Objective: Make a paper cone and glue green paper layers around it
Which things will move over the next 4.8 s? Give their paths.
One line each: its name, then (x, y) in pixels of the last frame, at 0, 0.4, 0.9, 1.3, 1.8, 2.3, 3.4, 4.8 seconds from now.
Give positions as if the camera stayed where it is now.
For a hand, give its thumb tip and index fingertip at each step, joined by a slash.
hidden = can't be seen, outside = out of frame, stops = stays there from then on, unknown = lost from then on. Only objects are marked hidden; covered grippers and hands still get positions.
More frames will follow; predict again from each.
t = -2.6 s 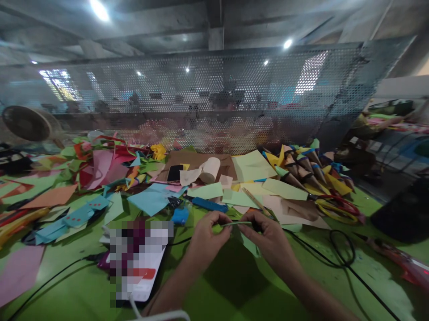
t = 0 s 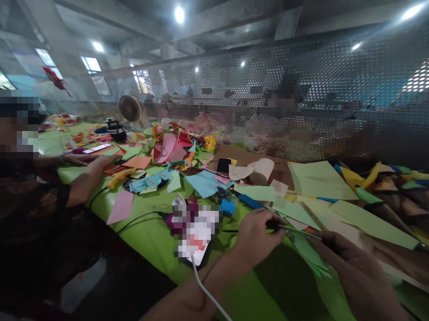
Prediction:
folded light green paper: (304, 246) (303, 248) (300, 240) (301, 240) (298, 237) (307, 234) (304, 239) (304, 238)
left hand: (285, 231)/(286, 226) (289, 235)/(289, 232) (285, 231)/(286, 229) (285, 228)/(285, 228) (280, 230)/(280, 224) (296, 242)/(297, 247) (290, 243)/(290, 251) (285, 241)/(288, 246)

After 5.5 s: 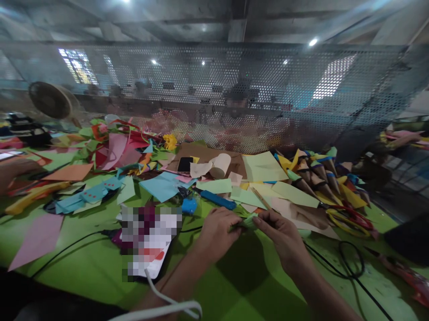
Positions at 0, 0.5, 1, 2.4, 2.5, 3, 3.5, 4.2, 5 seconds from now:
folded light green paper: (249, 221) (250, 223) (250, 224) (253, 216) (252, 215) (249, 216) (251, 216) (251, 211) (253, 211)
left hand: (241, 229)/(241, 230) (241, 229)/(241, 231) (239, 229)/(242, 231) (236, 213)/(234, 205) (231, 205)/(229, 207) (237, 213)/(235, 218) (242, 218)/(240, 215) (235, 211)/(237, 215) (242, 220)/(240, 220)
right hand: (253, 216)/(256, 223) (254, 217)/(259, 226) (254, 216)/(257, 223) (255, 217)/(253, 214) (257, 216)/(255, 215) (253, 220)/(257, 223) (257, 215)/(262, 220) (252, 217)/(257, 207) (250, 221)/(250, 220)

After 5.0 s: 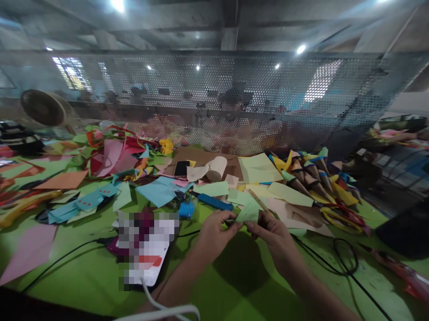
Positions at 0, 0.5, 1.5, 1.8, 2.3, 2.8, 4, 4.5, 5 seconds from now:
folded light green paper: (249, 212) (249, 211) (248, 213) (247, 212) (249, 211) (249, 215) (246, 220) stops
left hand: (239, 222)/(237, 221) (239, 220)/(238, 216) (238, 220)/(237, 224) (240, 221)/(238, 222) (239, 220)/(239, 219) (239, 224)/(241, 216) (241, 226)/(243, 231) (239, 228)/(241, 229) (238, 227)/(239, 227)
right hand: (246, 222)/(247, 220) (246, 219)/(245, 214) (248, 218)/(251, 224) (247, 219)/(247, 221) (247, 218)/(247, 220) (254, 214)/(260, 222) (253, 215)/(257, 220) (252, 215)/(256, 220) (250, 216)/(253, 220)

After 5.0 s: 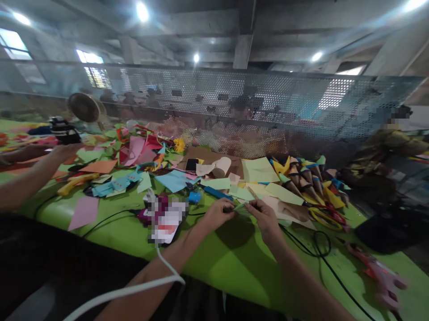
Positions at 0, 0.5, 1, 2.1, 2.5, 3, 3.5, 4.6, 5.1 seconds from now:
folded light green paper: (241, 210) (241, 207) (239, 201) (241, 202) (244, 201) (243, 203) (241, 208) stops
left hand: (235, 213)/(236, 213) (235, 213)/(235, 213) (234, 209)/(232, 209) (236, 209)/(236, 198) (232, 205)/(234, 200) (230, 205)/(233, 200) (230, 203)/(231, 202) (229, 201)/(230, 204) (232, 200)/(232, 200)
right hand: (245, 203)/(247, 207) (244, 203)/(247, 205) (248, 199)/(246, 198) (246, 204)/(246, 205) (248, 203)/(248, 201) (252, 198)/(246, 201) (247, 204)/(248, 203) (244, 206)/(244, 204) (245, 205)/(244, 202)

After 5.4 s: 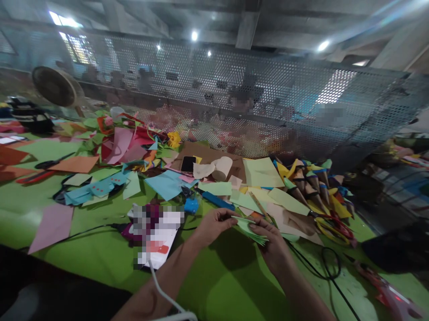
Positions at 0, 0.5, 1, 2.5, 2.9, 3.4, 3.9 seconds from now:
folded light green paper: (249, 229) (251, 232) (246, 219) (248, 220) (247, 217) (247, 219) (250, 221)
left hand: (241, 221)/(240, 218) (240, 218)/(237, 221) (232, 208)/(229, 216) (240, 220)/(242, 223) (241, 222)/(240, 227) (241, 224)/(241, 228) (243, 225)/(242, 231)
right hand: (250, 226)/(249, 221) (246, 226)/(246, 225) (252, 229)/(245, 213) (253, 219)/(258, 222) (254, 218)/(255, 219) (255, 218)/(256, 220) (255, 219)/(258, 223)

